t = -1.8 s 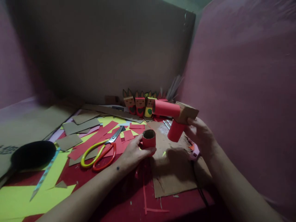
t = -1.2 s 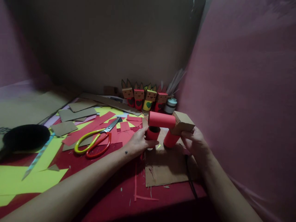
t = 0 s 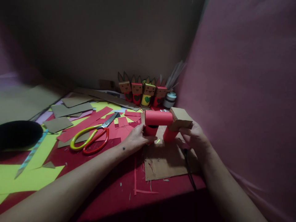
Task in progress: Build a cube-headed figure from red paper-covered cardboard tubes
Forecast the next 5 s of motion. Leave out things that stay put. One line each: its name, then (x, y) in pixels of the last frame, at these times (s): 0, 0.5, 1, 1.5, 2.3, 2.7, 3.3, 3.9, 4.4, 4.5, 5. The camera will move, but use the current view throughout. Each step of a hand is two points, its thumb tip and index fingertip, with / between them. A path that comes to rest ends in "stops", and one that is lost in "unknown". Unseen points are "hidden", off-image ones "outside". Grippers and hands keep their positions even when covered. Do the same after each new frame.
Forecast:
cardboard cube with red tubes: (171, 121) (171, 121) (172, 121) (173, 120) (154, 119) (153, 119) (154, 119) (154, 118) (162, 121) (162, 121) (169, 120)
left hand: (156, 139)/(152, 132) (156, 138)/(152, 131) (156, 141)/(152, 130) (157, 138)/(152, 126) (157, 134)/(156, 127) (158, 134)/(157, 127) (159, 133)/(157, 127) (159, 133)/(158, 127) (157, 138)/(156, 125) (156, 138)/(155, 127) (157, 136)/(151, 130)
right hand: (178, 130)/(178, 117) (178, 130)/(178, 114) (179, 129)/(178, 113) (172, 124)/(173, 96) (155, 128)/(145, 114) (153, 122)/(144, 118) (154, 120)/(145, 113) (155, 123)/(145, 115) (165, 125)/(153, 100) (174, 129)/(175, 95) (173, 130)/(178, 103)

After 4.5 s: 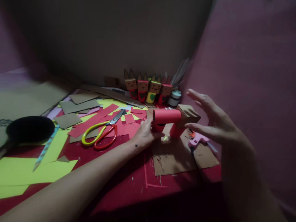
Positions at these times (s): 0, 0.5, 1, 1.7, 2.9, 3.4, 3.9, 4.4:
short red paper-covered tube: (158, 127) (158, 126) (158, 126) (161, 130) (163, 132) stops
cardboard cube with red tubes: (178, 118) (177, 118) (177, 116) (174, 117) (169, 117) (172, 116) (170, 114) (176, 115)
left hand: (164, 134)/(162, 124) (165, 132)/(158, 127) (162, 133)/(157, 131) (159, 135)/(154, 123) (155, 136)/(153, 127) (161, 129)/(159, 108) (162, 126)/(158, 110) (162, 126)/(159, 108)
right hand: (185, 125)/(187, 92) (182, 127)/(186, 101) (182, 127)/(184, 103) (180, 126)/(193, 98) (175, 133)/(175, 114) (175, 132)/(174, 116) (173, 130)/(175, 113) (184, 125)/(187, 111)

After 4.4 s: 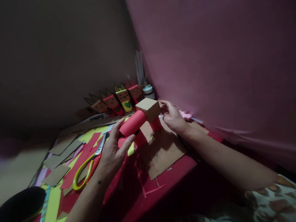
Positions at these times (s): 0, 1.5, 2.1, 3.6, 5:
short red paper-covered tube: (141, 139) (141, 139) (137, 137) (136, 134) (139, 136)
left hand: (134, 135)/(126, 119) (126, 145)/(123, 136) (133, 145)/(132, 147) (129, 145)/(131, 147) (131, 147)/(135, 142)
right hand: (162, 117)/(157, 103) (153, 135)/(149, 135) (131, 149)/(133, 131) (133, 146)/(127, 133) (136, 148)/(134, 138)

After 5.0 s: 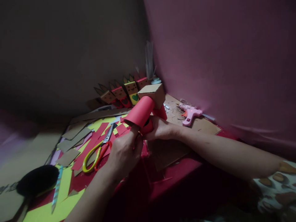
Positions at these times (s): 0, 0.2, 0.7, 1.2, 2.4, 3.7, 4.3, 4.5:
short red paper-covered tube: (147, 126) (149, 129) (148, 139) (148, 136) (149, 129) (144, 127) (129, 128) (118, 132)
cardboard cube with red tubes: (149, 103) (147, 101) (147, 102) (147, 104) (146, 106) (149, 104) (127, 100) (119, 101)
left hand: (138, 137)/(142, 133) (129, 138)/(131, 127) (124, 137)/(123, 125) (136, 146)/(122, 129) (142, 140)/(145, 137) (137, 126)/(113, 111) (115, 119)/(113, 116) (105, 121)/(105, 118)
right hand: (142, 139)/(141, 128) (146, 140)/(145, 129) (157, 151)/(148, 132) (150, 146)/(146, 138) (144, 143)/(141, 131) (138, 140)/(135, 123) (134, 150)/(129, 122) (142, 139)/(135, 125)

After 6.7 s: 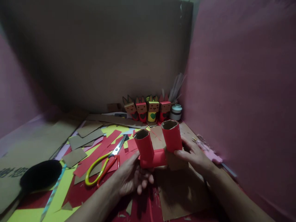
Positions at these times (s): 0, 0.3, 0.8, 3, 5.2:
short red paper-covered tube: (145, 146) (146, 144) (149, 145) (175, 207) (166, 208)
cardboard cube with red tubes: (169, 152) (170, 154) (172, 155) (194, 184) (189, 189)
yellow and red handled scissors: (107, 162) (107, 162) (107, 162) (138, 163) (137, 173)
left hand: (141, 152)/(155, 171) (138, 154)/(153, 171) (138, 156)/(153, 176) (130, 164)/(142, 151) (126, 181)/(140, 170)
right hand: (173, 152)/(167, 138) (173, 151)/(167, 136) (169, 145)/(168, 140) (194, 172)/(169, 161) (188, 178)/(165, 166)

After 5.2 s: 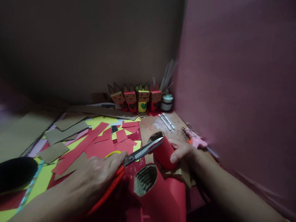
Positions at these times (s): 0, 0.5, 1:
short red paper-covered tube: (153, 192) (143, 194) (136, 196)
cardboard cube with red tubes: (175, 173) (170, 173) (168, 173)
yellow and red handled scissors: (123, 163) (117, 163) (110, 162)
right hand: (174, 163)/(153, 154) (167, 166)/(155, 157) (165, 170)/(148, 152)

